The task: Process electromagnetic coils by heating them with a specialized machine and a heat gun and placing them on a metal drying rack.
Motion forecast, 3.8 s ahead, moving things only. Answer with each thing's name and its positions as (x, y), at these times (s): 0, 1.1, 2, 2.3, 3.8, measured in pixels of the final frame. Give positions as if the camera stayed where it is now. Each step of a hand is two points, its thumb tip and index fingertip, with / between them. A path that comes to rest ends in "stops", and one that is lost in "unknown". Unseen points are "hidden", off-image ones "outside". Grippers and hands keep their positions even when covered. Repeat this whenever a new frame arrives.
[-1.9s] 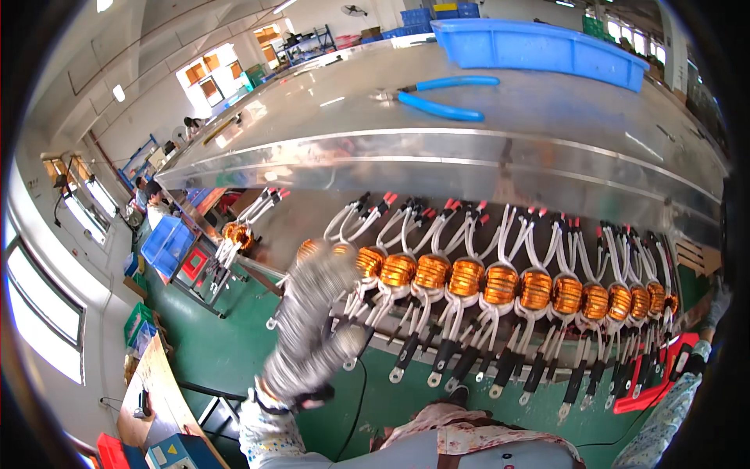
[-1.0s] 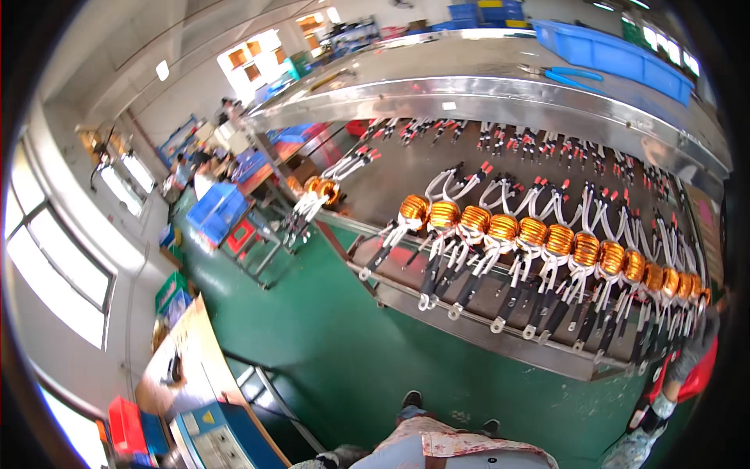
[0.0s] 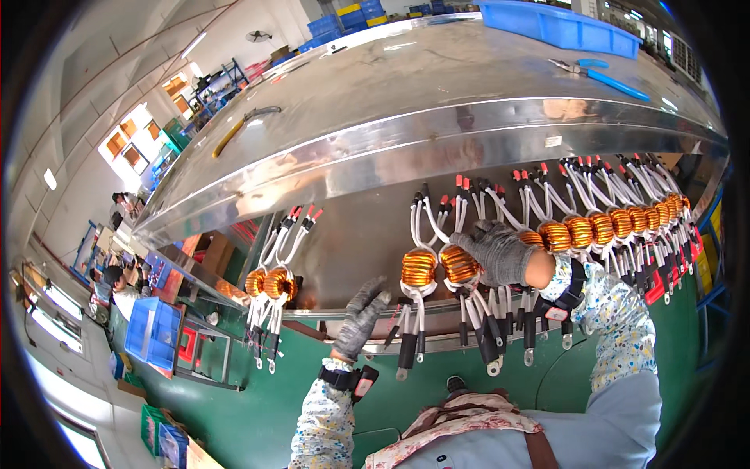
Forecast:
copper coil with white leads: (418, 269) (422, 270) (373, 276) (372, 300) hidden
copper coil with white leads: (459, 263) (465, 270) (414, 273) (416, 299) hidden
left hand: (387, 299)/(384, 283) (419, 271)/(430, 261) (382, 291)/(380, 267) (379, 315)/(388, 283) unknown
right hand: (481, 272)/(457, 235) (489, 284)/(457, 244) (417, 297)/(411, 272) (409, 311)/(409, 281) unknown

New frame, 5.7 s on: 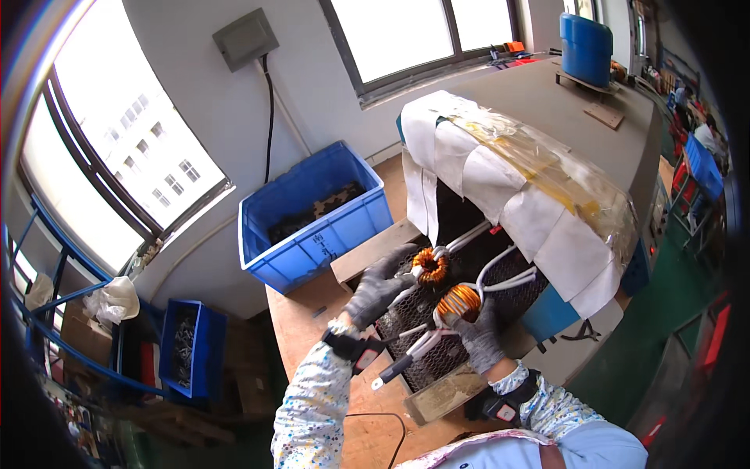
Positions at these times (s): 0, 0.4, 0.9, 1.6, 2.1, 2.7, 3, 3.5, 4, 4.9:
copper coil with white leads: (458, 305) (454, 289) (454, 289) hidden hidden hidden hidden hidden hidden hidden
left hand: (415, 284)/(415, 254) (379, 417)/(381, 398) (504, 435)/(508, 427) (671, 377)/(671, 377) (710, 331)/(709, 336) unknown
right hand: (446, 317)/(469, 290) (465, 333)/(481, 299) (513, 421)/(506, 408) (652, 396)/(653, 389) unknown

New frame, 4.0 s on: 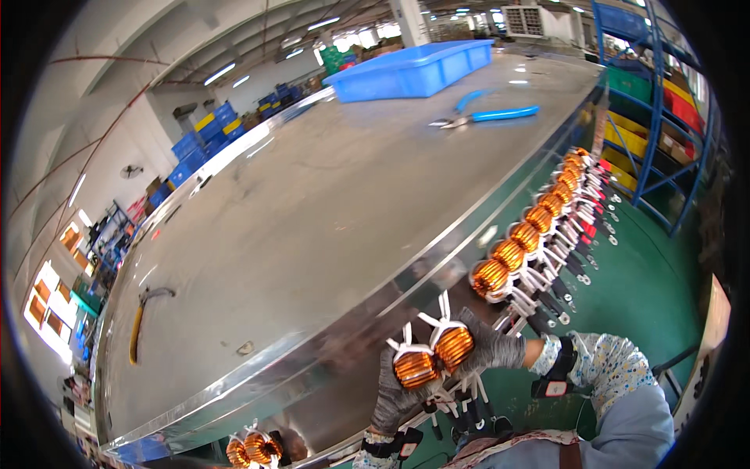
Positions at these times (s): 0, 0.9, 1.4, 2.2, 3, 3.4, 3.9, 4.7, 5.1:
copper coil with white leads: (414, 367) (667, 347) (695, 288) hidden hidden hidden hidden hidden hidden
copper coil with white leads: (454, 346) (687, 351) (709, 303) hidden hidden hidden hidden hidden hidden
left hand: (443, 380)/(416, 350) (658, 371)/(665, 330) (690, 309)/(696, 281) unknown
right hand: (455, 376)/(441, 332) (665, 369)/(678, 334) (693, 312)/(706, 299) unknown

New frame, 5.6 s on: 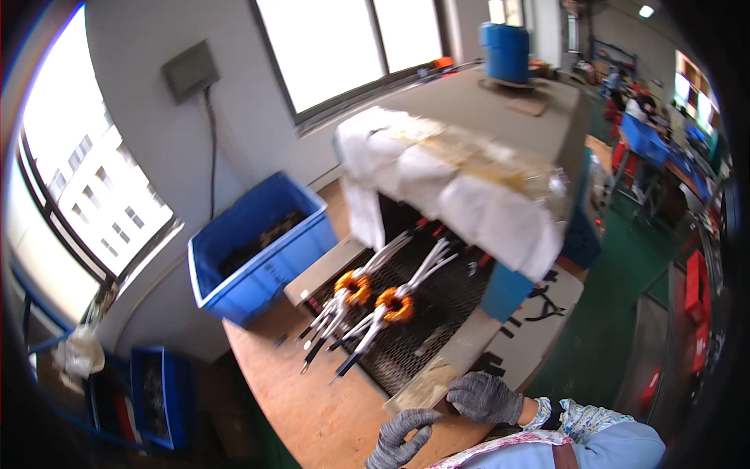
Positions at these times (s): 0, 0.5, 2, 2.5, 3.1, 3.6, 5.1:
left hand: (430, 429)/(435, 417) (574, 383)/(577, 376) (707, 299)/(708, 304) unknown
right hand: (459, 407)/(450, 397) (555, 393)/(553, 382) unknown

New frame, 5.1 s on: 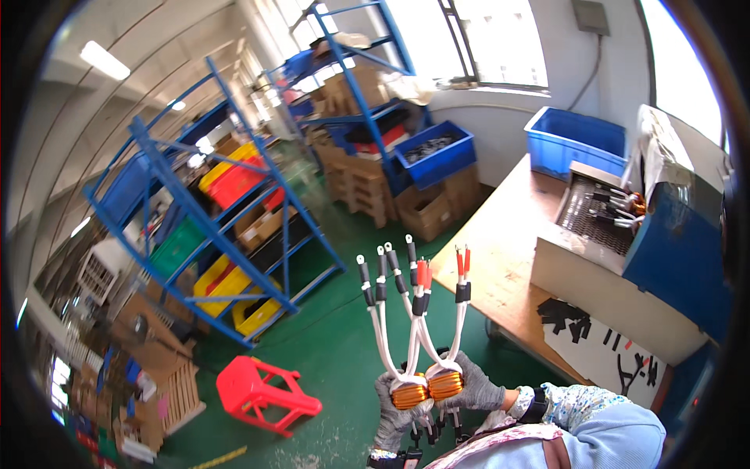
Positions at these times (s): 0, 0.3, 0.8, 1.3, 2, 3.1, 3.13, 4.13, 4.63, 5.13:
copper coil with white leads: (408, 394) (436, 307) (448, 262) (453, 267) (457, 266) (456, 267) (455, 267) (465, 223) (549, 184) (582, 195)
copper coil with white leads: (444, 382) (463, 314) (464, 276) (467, 283) (473, 281) (473, 278) (472, 277) (480, 243) (554, 208) (581, 225)
left hand: (435, 403)/(400, 375) (448, 321)/(430, 303) (453, 272)/(446, 261) (463, 297)/(457, 269) (468, 296)/(464, 269) (468, 294)/(464, 268) (468, 294)/(464, 268) (465, 240)/(471, 222) (543, 199)/(558, 181) (577, 209)/(589, 193)
right hand: (438, 406)/(440, 360) (451, 328)/(463, 303) (457, 281)/(467, 274) (509, 264)/(518, 262) (519, 258)/(532, 251) (507, 245)/(516, 233) (507, 246)/(516, 233) (478, 240)/(481, 241) (554, 203)/(556, 206) (584, 222)/(584, 226)

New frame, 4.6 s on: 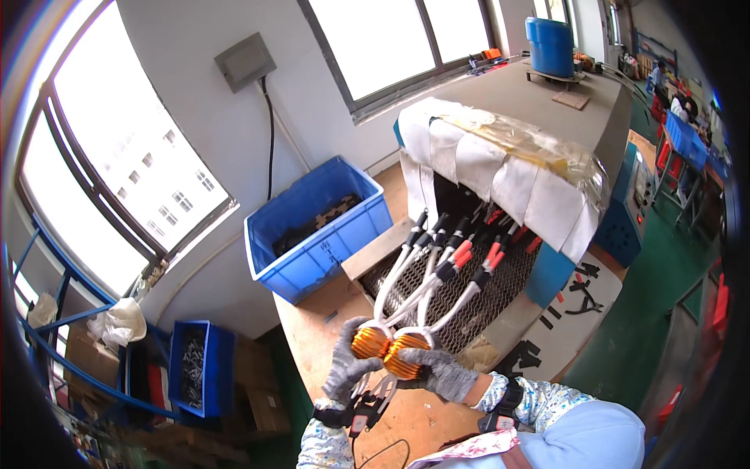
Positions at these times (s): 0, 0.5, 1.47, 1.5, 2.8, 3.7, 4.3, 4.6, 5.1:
copper coil with white leads: (371, 344) (395, 292) (403, 287) (403, 287) (403, 287) hidden hidden hidden hidden
copper coil with white leads: (407, 356) (440, 323) (436, 305) (436, 305) (436, 305) hidden hidden hidden hidden
left hand: (385, 365)/(368, 322) (407, 310)/(394, 277) (391, 353)/(382, 324) (391, 366)/(384, 339) (584, 380)/(584, 370) (665, 256)/(664, 256) (665, 207)/(661, 208) (661, 205)/(658, 204) (639, 173)/(637, 171)
right hand: (403, 355)/(397, 344) (440, 318)/(436, 315) (453, 327)/(446, 316) (459, 326)/(451, 315) (594, 426)/(594, 427) (627, 380)/(626, 380) (656, 270)/(655, 271) (653, 229)/(651, 229) (639, 182)/(636, 181)

